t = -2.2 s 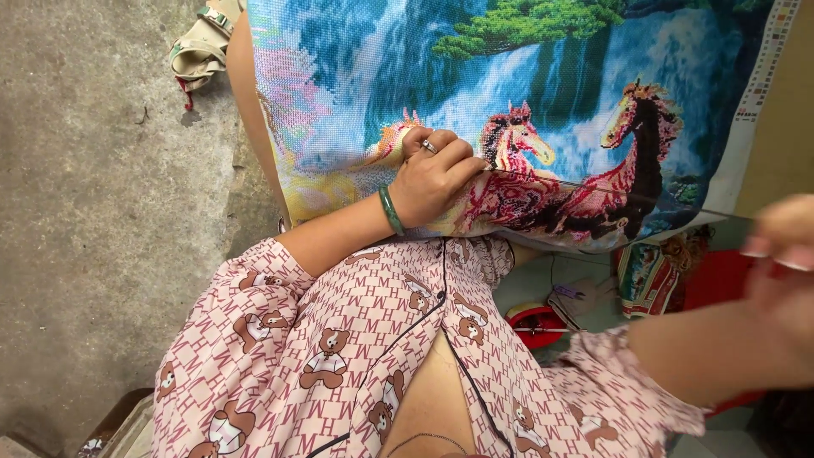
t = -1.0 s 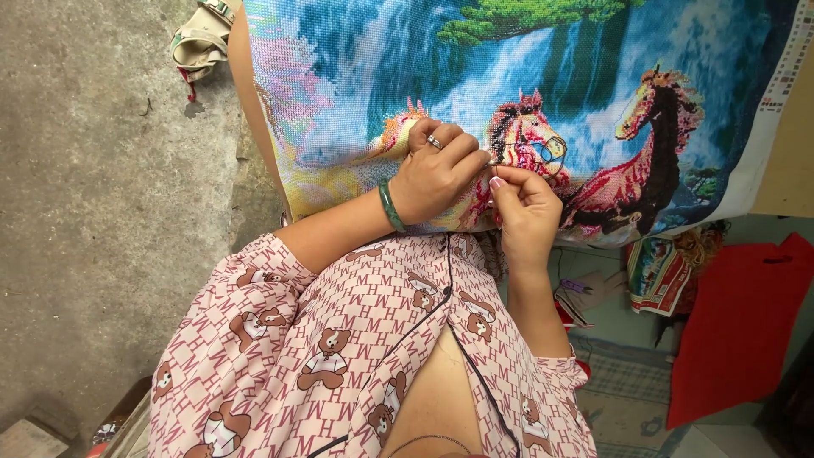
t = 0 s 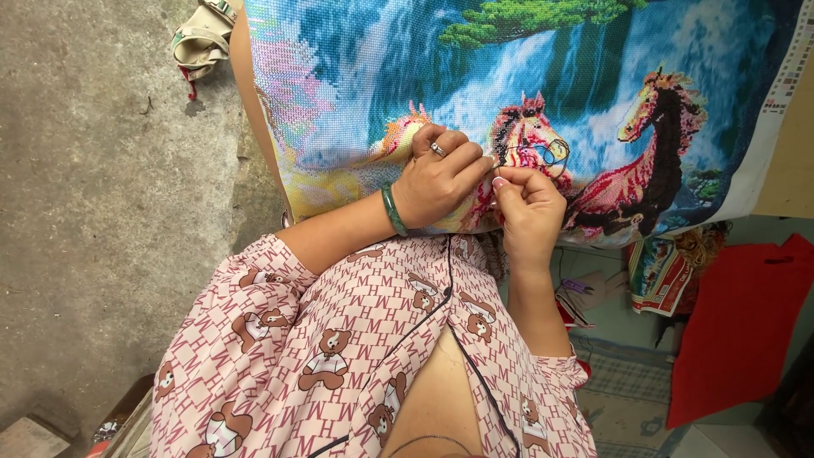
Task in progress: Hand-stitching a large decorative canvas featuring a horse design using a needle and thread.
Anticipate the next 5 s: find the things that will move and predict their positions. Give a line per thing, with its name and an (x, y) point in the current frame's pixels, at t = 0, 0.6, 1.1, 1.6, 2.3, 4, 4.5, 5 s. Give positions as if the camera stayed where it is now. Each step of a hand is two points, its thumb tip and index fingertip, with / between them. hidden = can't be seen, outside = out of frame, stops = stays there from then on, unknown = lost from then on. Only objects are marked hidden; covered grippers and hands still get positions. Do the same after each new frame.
left hand: (486, 163)/(487, 167) (487, 166)/(486, 172) (485, 163)/(483, 170) (491, 179)/(485, 187) (489, 173)/(489, 173) (481, 159)/(464, 169) (499, 138)/(510, 153) (470, 125)/(475, 111)

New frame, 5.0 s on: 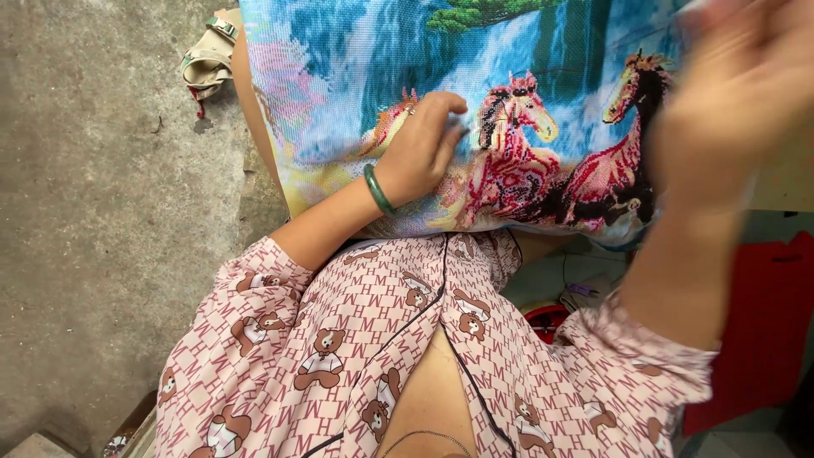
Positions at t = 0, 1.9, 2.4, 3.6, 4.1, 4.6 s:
horse and waterfall cross-stitch canvas: (506, 89) (487, 80) (494, 84) (428, 77) (506, 89) (503, 88)
needle with black thread: hidden (721, 85) (611, 57) stops
purple thread snips: (581, 290) (581, 290) hidden hidden (626, 293) (621, 221)
left hand: (460, 125)/(464, 112) (456, 190)/(453, 122) (461, 192)/(458, 124) (412, 182)/(399, 144) (462, 185)/(468, 145) (460, 179)/(466, 151)
right hand: outside (747, 79)/(716, 81) (695, 112)/(750, 88) (572, 240)/(600, 237) (629, 302)/(632, 292) (632, 218)/(632, 198)

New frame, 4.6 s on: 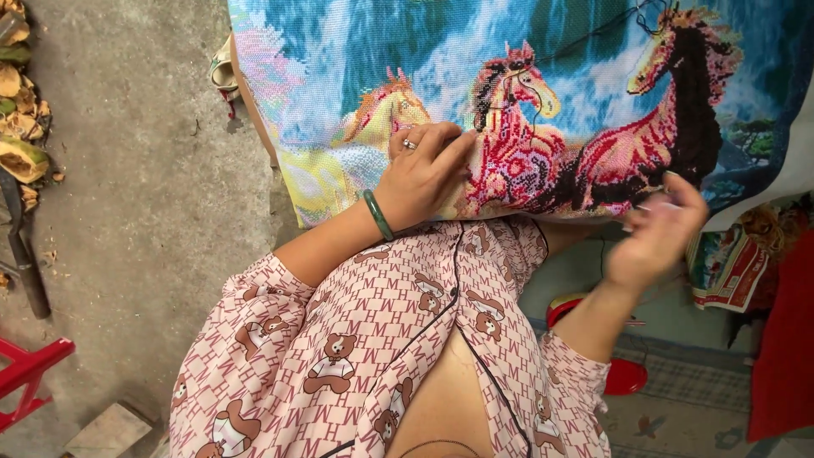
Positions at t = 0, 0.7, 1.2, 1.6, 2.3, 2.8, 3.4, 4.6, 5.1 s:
purple thread snips: (655, 207) (509, 136) (506, 135) (505, 139) (506, 135) (505, 135) (506, 136) (636, 139) (739, 271)
left hand: (465, 167)/(470, 137) (466, 171)/(467, 141) (468, 171)/(467, 141) (468, 171)/(467, 141) (467, 173)/(468, 140) (468, 172)/(468, 141) (467, 172)/(465, 142) (469, 171)/(471, 140) (471, 218)/(498, 154)
right hand: (665, 204)/(667, 180) (506, 140)/(511, 125) (504, 137)/(506, 127) (503, 140)/(506, 132) (502, 137)/(505, 130) (501, 136)/(506, 129) (501, 137)/(503, 129) (652, 143)/(645, 106) (779, 270)/(743, 233)

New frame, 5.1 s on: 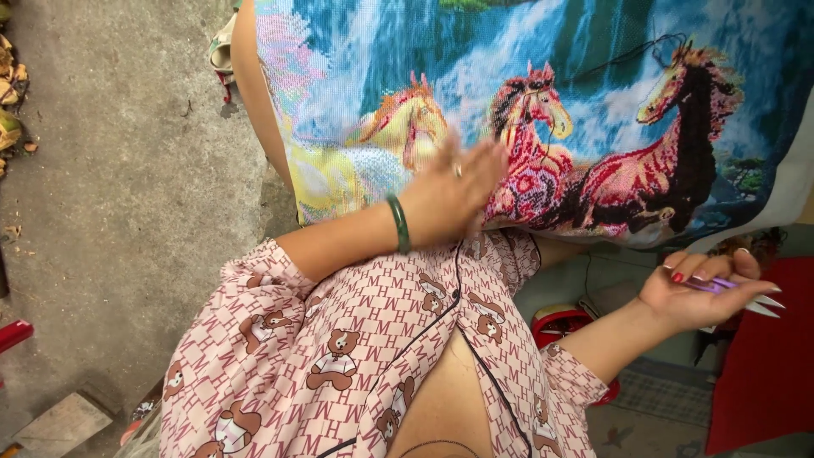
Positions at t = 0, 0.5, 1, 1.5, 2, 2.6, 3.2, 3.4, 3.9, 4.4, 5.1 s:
horse and waterfall cross-stitch canvas: (524, 79) (524, 79) (524, 79) (524, 79) (524, 79) (524, 79) (524, 79) (532, 80) (535, 81) stops
needle with black thread: (654, 42) (654, 42) (654, 42) (660, 39) (707, 129) (710, 334) (635, 361) (552, 307) (507, 206) (506, 153) (504, 150)
purple thread snips: (728, 290) (627, 295) (616, 293) (599, 289) stops
left hand: (478, 223)/(510, 162) (495, 251)/(508, 249) (582, 22)/(593, 34) (608, 31)/(640, 28) (675, 143)/(686, 165) (513, 193)/(506, 201) (497, 194)/(530, 179) (499, 161)/(507, 118) (486, 142)/(487, 138) (490, 138)/(486, 146) (498, 144)/(488, 150)
right hand: (765, 291)/(733, 255) (666, 271)/(666, 271) (613, 273)/(639, 287) (740, 253)/(775, 261) (649, 159)/(643, 170) outside (666, 394)/(653, 382) (575, 319)/(566, 326) (510, 216)/(504, 213) (507, 167)/(509, 158) (503, 162)/(503, 156)

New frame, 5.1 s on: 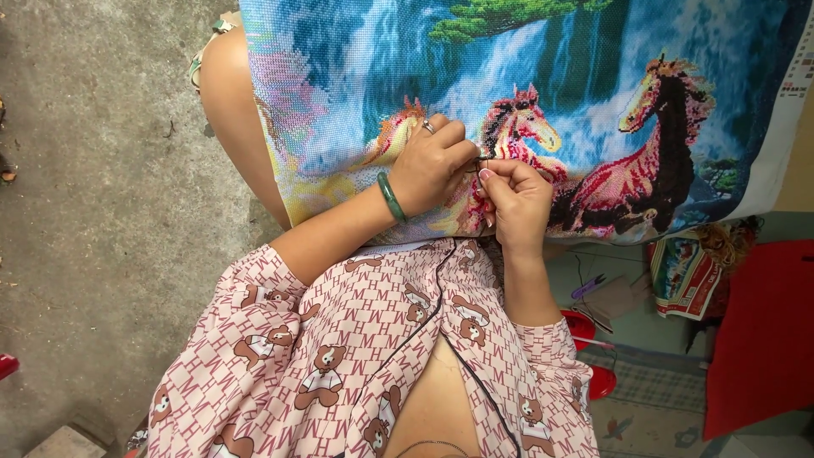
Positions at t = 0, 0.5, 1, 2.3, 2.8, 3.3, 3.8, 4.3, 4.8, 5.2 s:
needle with black thread: (482, 162) (483, 163) (484, 164) (558, 183) (770, 283) (614, 229) (486, 186) (485, 176) stops
left hand: (478, 154)/(469, 160) (480, 155)/(471, 162) (476, 154)/(472, 157) (463, 165)/(477, 152) (470, 160)/(471, 152) (479, 160)/(479, 154) (480, 160)/(478, 154) (477, 160)/(478, 157) (483, 163)/(479, 161) (487, 174)/(482, 164)
right hand: (485, 171)/(485, 166) (486, 169)/(485, 166) (487, 169)/(487, 165) (656, 182)/(641, 191) outside unknown

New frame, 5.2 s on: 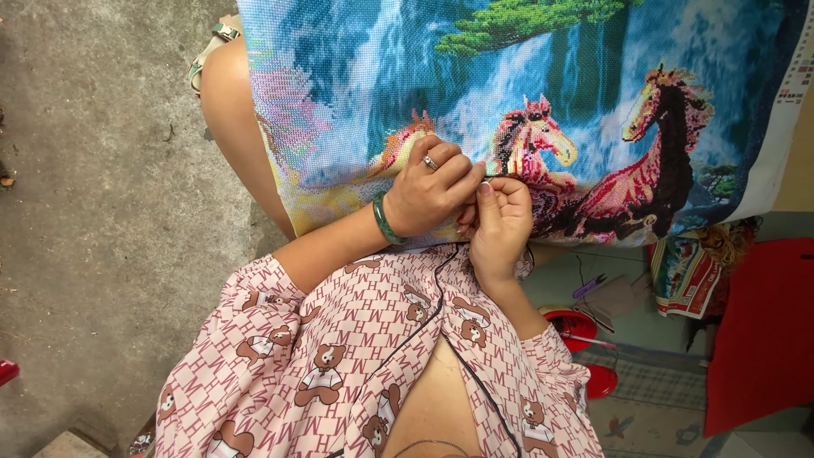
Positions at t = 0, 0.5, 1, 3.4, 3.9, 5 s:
needle with black thread: (486, 178) (494, 180) (496, 181) hidden (506, 202) (490, 171)
left hand: (485, 179)/(480, 169) (484, 178)/(490, 170) (484, 175)/(490, 173) (490, 178)/(476, 183) (473, 158)/(476, 155) (485, 156)/(478, 164)

